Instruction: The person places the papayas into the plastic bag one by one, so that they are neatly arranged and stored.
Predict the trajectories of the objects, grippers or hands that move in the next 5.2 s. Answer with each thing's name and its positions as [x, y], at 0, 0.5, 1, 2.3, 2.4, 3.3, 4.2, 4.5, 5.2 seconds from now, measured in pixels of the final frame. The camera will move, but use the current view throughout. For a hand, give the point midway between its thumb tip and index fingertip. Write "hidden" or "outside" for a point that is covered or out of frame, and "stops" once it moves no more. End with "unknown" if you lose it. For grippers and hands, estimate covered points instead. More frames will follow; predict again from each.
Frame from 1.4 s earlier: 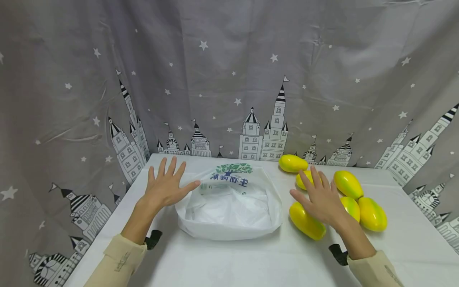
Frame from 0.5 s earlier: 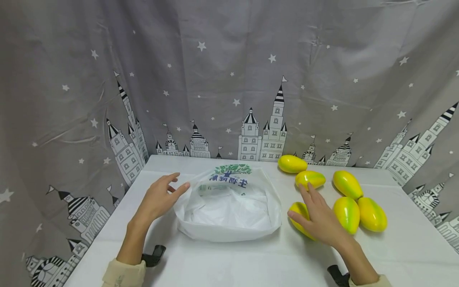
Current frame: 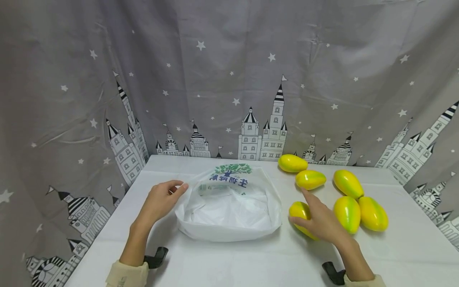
yellow papaya: [303, 219] [302, 219] [302, 218] [304, 218] [305, 216] [296, 200] [263, 206] [254, 208] [237, 199]
right hand: [286, 201] [286, 209] [286, 209] [291, 213] [292, 210] [284, 196] [252, 205] [245, 208] [228, 200]

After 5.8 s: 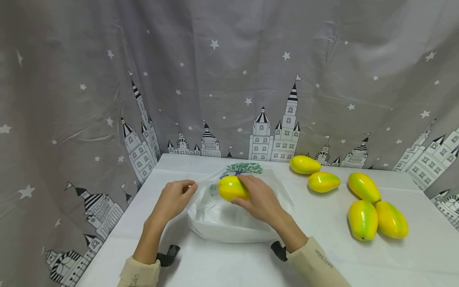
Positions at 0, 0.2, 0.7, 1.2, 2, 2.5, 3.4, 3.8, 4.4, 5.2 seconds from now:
yellow papaya: [234, 189] [229, 189] [223, 191] [223, 191] [222, 192] [222, 192] [224, 186] stops
right hand: [225, 188] [220, 188] [215, 189] [215, 190] [214, 191] [215, 191] [220, 185] [222, 185] [221, 191] [225, 198]

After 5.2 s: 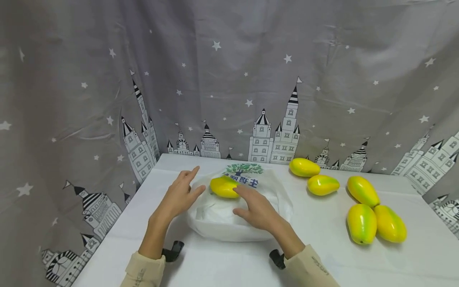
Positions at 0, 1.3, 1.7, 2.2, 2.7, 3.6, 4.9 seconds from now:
yellow papaya: [304, 167] [304, 167] [304, 167] [304, 167] [302, 167] [302, 169] [299, 176]
right hand: [224, 199] [282, 184] [292, 181] [294, 171] [292, 169] [292, 173] [292, 175]

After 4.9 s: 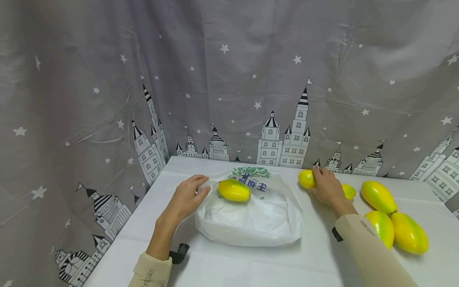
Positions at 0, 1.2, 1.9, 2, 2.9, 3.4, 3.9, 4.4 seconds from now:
yellow papaya: [309, 179] [302, 177] [302, 176] [300, 177] [283, 185] [260, 194] [236, 200] [228, 204]
right hand: [302, 178] [294, 176] [292, 175] [291, 176] [272, 183] [249, 192] [228, 199] [219, 203]

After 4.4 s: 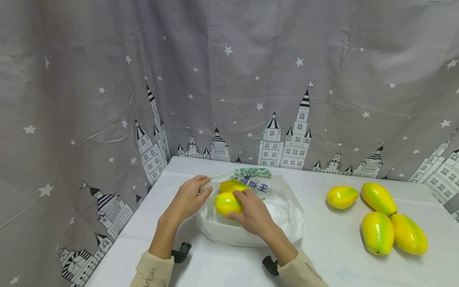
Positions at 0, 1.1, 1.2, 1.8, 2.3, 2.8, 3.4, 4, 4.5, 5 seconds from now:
right hand: [221, 203] [220, 205] [220, 205] [220, 204] [220, 203] [223, 202] [252, 206] [310, 210] [343, 205] [368, 194]

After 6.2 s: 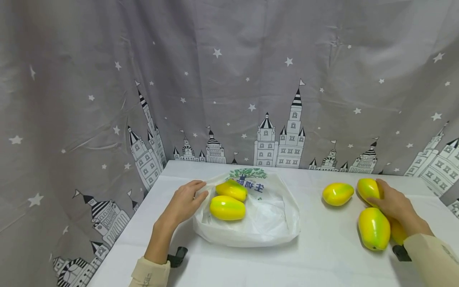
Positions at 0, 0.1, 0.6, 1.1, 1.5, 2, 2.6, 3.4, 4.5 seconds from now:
yellow-green papaya: [370, 192] [371, 192] [367, 196] [359, 201] [355, 200] [353, 200] [338, 205] [318, 214] [269, 220]
small yellow papaya: [338, 194] [338, 194] [338, 194] [332, 191] [324, 189] [308, 184] [298, 179] [291, 174] [291, 174]
right hand: [362, 187] [363, 188] [359, 193] [350, 200] [347, 199] [344, 198] [328, 205] [309, 214] [262, 219]

